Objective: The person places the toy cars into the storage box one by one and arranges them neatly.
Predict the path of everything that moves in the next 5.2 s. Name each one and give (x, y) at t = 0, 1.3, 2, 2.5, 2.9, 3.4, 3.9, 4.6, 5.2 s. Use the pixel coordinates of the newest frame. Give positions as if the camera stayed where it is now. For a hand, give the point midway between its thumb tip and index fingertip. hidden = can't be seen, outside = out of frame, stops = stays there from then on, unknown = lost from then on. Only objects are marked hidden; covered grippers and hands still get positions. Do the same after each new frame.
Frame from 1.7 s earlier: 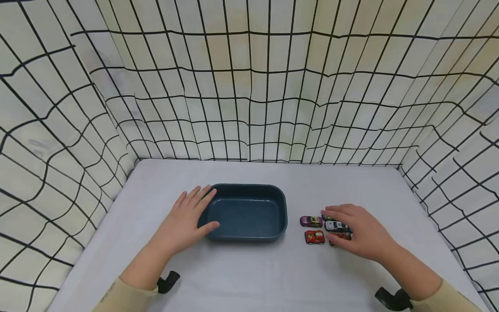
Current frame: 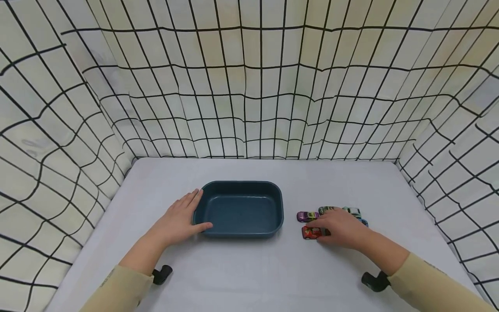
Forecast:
orange-red toy car: (312, 232) (308, 212) (266, 184) (234, 194) (226, 206) (223, 205) stops
right hand: (302, 234) (300, 213) (257, 185) (225, 195) (217, 204) (214, 205) (215, 204) (213, 202) (215, 197)

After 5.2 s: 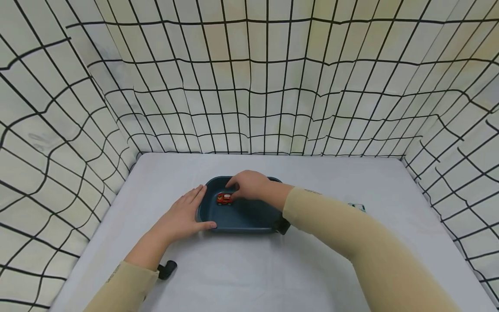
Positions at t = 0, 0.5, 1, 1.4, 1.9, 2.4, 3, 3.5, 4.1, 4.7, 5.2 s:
purple toy car: (311, 213) (311, 213) (311, 213) (311, 213) (311, 212) (312, 212) (313, 202) (298, 187) (247, 197) (229, 211) (224, 210)
right hand: (220, 193) (242, 186) (288, 196) (303, 204) (302, 212) (304, 213) (303, 202) (289, 189) (239, 196) (221, 209) (216, 209)

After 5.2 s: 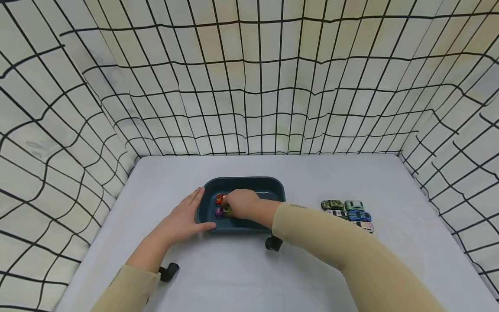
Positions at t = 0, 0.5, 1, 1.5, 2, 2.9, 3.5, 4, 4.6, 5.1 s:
green and black patterned toy car: (332, 205) (332, 205) (332, 205) (332, 205) (332, 205) (332, 205) (332, 203) (329, 201) (327, 197) (324, 189)
right hand: (215, 210) (216, 207) (215, 207) (221, 200) (251, 183) (323, 199) (324, 204) (323, 202) (321, 198) (317, 191)

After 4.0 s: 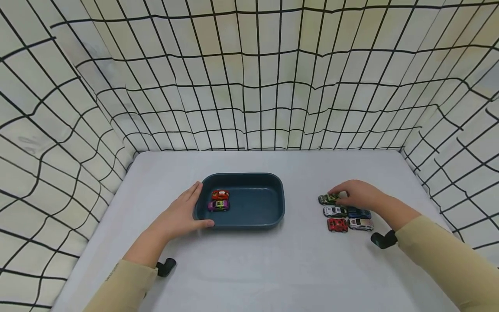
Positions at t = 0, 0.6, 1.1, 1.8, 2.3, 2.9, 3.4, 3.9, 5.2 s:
green and black patterned toy car: (328, 198) (326, 195) (324, 186) (285, 186) (247, 203) (228, 218) (225, 217) (217, 215) (218, 217)
right hand: (322, 199) (320, 195) (317, 187) (278, 187) (241, 203) (221, 218) (220, 217) (214, 216) (246, 180)

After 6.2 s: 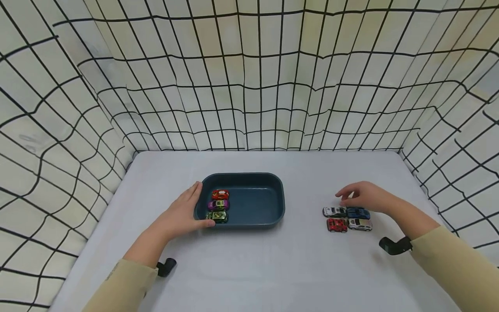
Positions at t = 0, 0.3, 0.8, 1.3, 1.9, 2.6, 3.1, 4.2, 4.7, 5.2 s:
black and white toy police car: (334, 211) (333, 211) (330, 209) (328, 206) (326, 203) (312, 187) (292, 180) (244, 193) (240, 196) (238, 194)
right hand: (327, 201) (327, 208) (323, 209) (320, 206) (319, 202) (305, 188) (284, 181) (237, 193) (234, 194) (233, 194)

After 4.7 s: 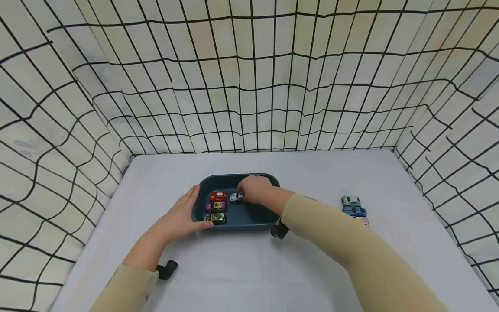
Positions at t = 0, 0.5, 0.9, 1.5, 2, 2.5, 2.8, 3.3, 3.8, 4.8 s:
right hand: (231, 195) (230, 195) (229, 195) (231, 193) (254, 182) (298, 199) (317, 216) (325, 224) (325, 224) (321, 219)

